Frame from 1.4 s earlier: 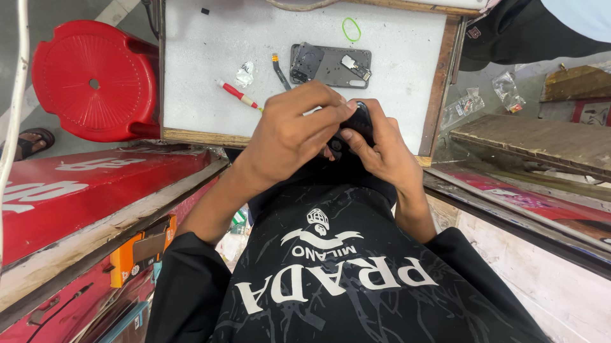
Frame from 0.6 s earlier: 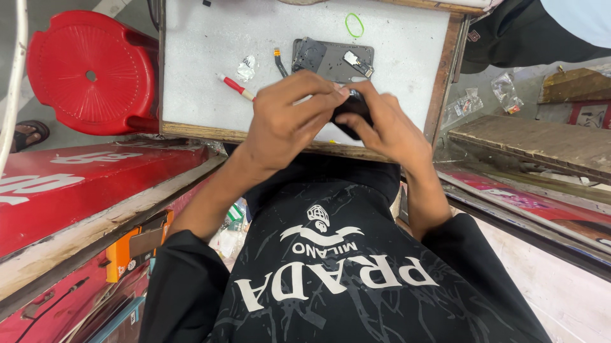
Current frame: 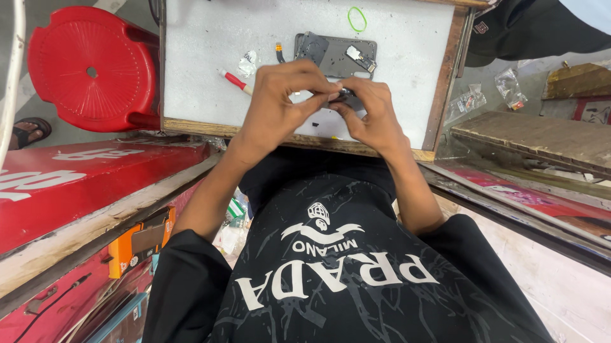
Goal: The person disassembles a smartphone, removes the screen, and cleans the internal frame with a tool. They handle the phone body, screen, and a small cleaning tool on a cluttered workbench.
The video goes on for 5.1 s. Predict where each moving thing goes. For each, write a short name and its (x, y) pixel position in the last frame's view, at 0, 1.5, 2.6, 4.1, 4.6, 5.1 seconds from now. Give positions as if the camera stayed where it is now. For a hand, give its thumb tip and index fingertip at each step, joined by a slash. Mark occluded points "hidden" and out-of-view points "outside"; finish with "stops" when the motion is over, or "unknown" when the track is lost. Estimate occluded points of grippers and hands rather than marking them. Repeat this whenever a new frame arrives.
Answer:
black smartphone body frame: (343, 95) (350, 92) (350, 93) (356, 95) stops
left hand: (331, 95)/(337, 83) (338, 111)/(345, 98) (336, 101)/(344, 91) (343, 99)/(345, 87) (340, 107)/(346, 94) (336, 115)/(346, 95)
right hand: (331, 105)/(335, 87) (325, 98)/(361, 90) (311, 106)/(357, 95) (319, 111)/(366, 95) (320, 107)/(368, 97) (326, 101)/(370, 96)

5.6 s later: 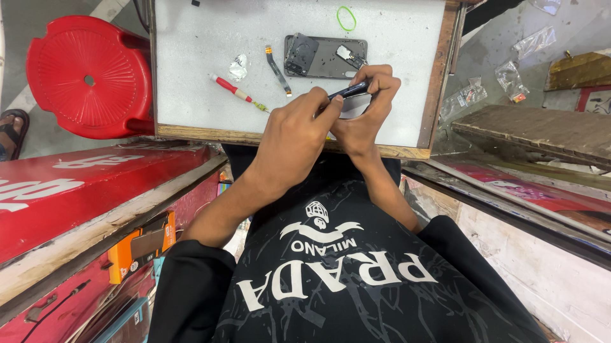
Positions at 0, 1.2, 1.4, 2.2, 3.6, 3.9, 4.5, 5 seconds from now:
black smartphone body frame: (350, 91) (359, 75) (369, 74) (376, 90) (376, 90) (369, 83) (373, 85) (372, 88)
small steel razor blade: hidden (335, 86) (345, 83) (265, 52) (244, 39) stops
small silver foil piece: (239, 67) (239, 67) (239, 67) hidden (230, 73) (330, 83) (361, 94) (363, 97)
left hand: (327, 120)/(339, 97) (326, 103)/(343, 80) (330, 103)/(350, 77) (262, 53)/(261, 40) (247, 72)/(232, 65) (307, 91)/(318, 77) (343, 107)/(354, 89) (344, 112)/(357, 92)
right hand: (324, 95)/(368, 89) (327, 89)/(377, 71) (335, 88)/(387, 73) (344, 90)/(392, 83) (344, 87)/(391, 83) (334, 88)/(384, 83) (335, 91)/(381, 87) (350, 83)/(383, 90)

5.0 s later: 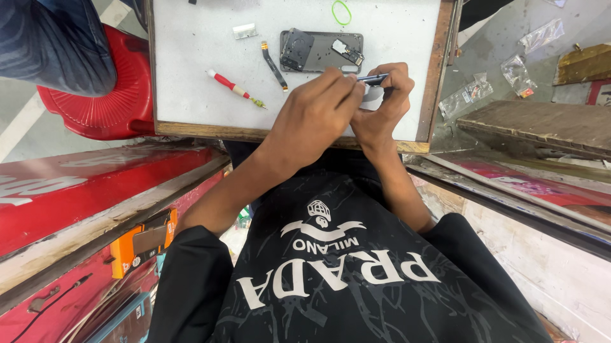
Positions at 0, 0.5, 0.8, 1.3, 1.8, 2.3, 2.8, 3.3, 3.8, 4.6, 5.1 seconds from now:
black smartphone body frame: (373, 79) (373, 70) (373, 67) (382, 62) (387, 56) (390, 55) (380, 56) (394, 53) (396, 54) (360, 69) (345, 83)
phone screen panel with gray backing: hidden hidden (373, 70) (384, 67) (388, 62) (391, 60) (381, 64) (396, 58) (398, 59) (362, 74) (339, 86)
small silver foil piece: (363, 86) (347, 77) (342, 82) (344, 90) (347, 92) (348, 94) (346, 75) (351, 88) (350, 93) (339, 74) (321, 79)
left hand: (344, 103)/(357, 82) (349, 83)/(348, 70) (346, 86)/(345, 78) (345, 90)/(347, 86) (349, 90)/(349, 87) (345, 94)/(348, 88) (348, 76)/(349, 70) (348, 95)/(354, 83) (347, 95)/(351, 86) (328, 79)/(331, 64) (326, 91)/(338, 72)
right hand: (351, 76)/(384, 81) (343, 85)/(393, 71) (370, 83)/(396, 67) (354, 69)/(404, 52) (361, 56)/(406, 43) (367, 53)/(409, 43) (354, 66)/(383, 51) (371, 57)/(409, 45) (378, 56)/(413, 49) (335, 89)/(396, 46) (294, 107)/(368, 58)

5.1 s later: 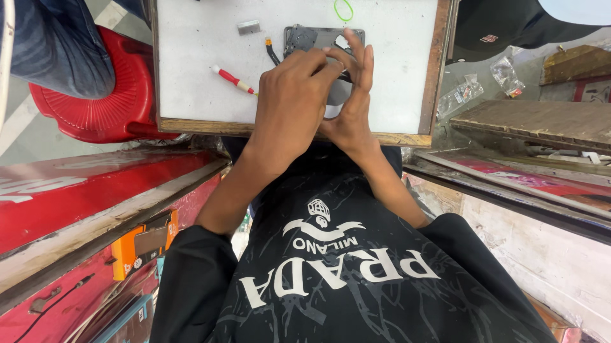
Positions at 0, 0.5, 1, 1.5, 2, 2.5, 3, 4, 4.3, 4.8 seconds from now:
black smartphone body frame: (344, 74) (316, 82) (324, 83) (339, 79) (339, 81) (341, 82) (344, 83) (302, 88) (300, 88) (296, 85)
phone screen panel with gray backing: (337, 78) (315, 90) (324, 89) (339, 83) (339, 85) (341, 86) (344, 87) (301, 96) (299, 97) (294, 92)
small silver foil piece: (322, 69) (306, 74) (290, 79) (302, 80) (306, 81) (327, 82) hidden hidden hidden hidden
left hand: (324, 83)/(336, 64) (290, 70)/(303, 62) (280, 85)/(287, 72) (298, 79)/(298, 74) (300, 79)/(302, 75) (307, 91)/(317, 84) (321, 86)/(326, 83) (353, 87)/(362, 81) (364, 81)/(377, 67) (354, 86)/(366, 71)
right hand: (292, 101)/(366, 48) (294, 120)/(338, 50) (336, 97)/(354, 69) (353, 89)/(366, 68) (354, 93)/(367, 72) (351, 93)/(362, 75) (351, 93)/(364, 76) (362, 96)/(364, 74) (364, 95)/(364, 74) (353, 90)/(360, 77)

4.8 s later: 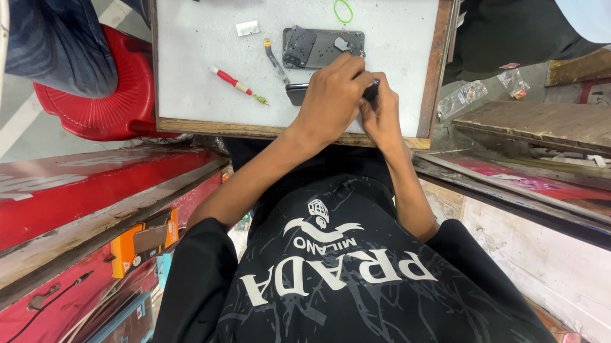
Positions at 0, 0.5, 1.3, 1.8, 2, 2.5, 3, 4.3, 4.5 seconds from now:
black smartphone body frame: (300, 90) (303, 86) (338, 85) (347, 83) (340, 82) (331, 81) (348, 53) (344, 46) (340, 48)
phone screen panel with gray backing: (298, 96) (301, 92) (338, 92) (347, 89) (338, 89) (331, 106) (340, 103) (318, 49) (319, 50)
left hand: (357, 92)/(370, 77) (376, 81)/(385, 66) (308, 71)/(320, 54) (333, 73)/(339, 70) (309, 86)/(310, 84) (312, 107)/(304, 95) (322, 105)/(324, 99) (332, 98)/(314, 55) (333, 101)/(313, 58)
right hand: (356, 95)/(363, 82) (360, 98)/(368, 79) (355, 94)/(366, 71) (353, 95)/(361, 75) (360, 84)/(360, 80) (375, 95)/(357, 85) (381, 80)/(352, 49) (329, 88)/(342, 47) (326, 87)/(332, 48)

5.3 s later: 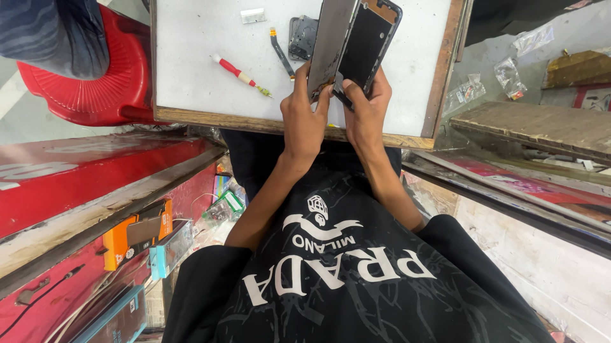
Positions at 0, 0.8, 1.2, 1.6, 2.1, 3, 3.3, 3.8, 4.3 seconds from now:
black smartphone body frame: (367, 50) (392, 46) (387, 57) (379, 64) (376, 70) (384, 77) (383, 77) (377, 81) (358, 79)
phone screen panel with gray backing: (330, 43) (256, 34) (240, 20) (232, 19) (241, 18) (247, 14) (226, 13) (202, 37) (208, 35)
small steel razor blade: (253, 16) (253, 16) (253, 16) (253, 16) (253, 16) (253, 16) (253, 16) (253, 16) (283, 29)
left hand: (331, 83)/(317, 56) (280, 67)/(264, 54) (227, 44)/(217, 12) (205, 17)/outside (211, 46)/(206, 29) (251, 33)/outside (233, 31)/outside (231, 29)/outside (285, 39)/(286, 28)
right hand: (346, 82)/(349, 57) (364, 73)/(378, 34) (374, 72)/(374, 43) (371, 72)/(371, 47) (375, 66)/(368, 45) (390, 71)/(384, 53) (389, 71)/(383, 54) (384, 70)/(375, 52) (406, 54)/(380, 25)

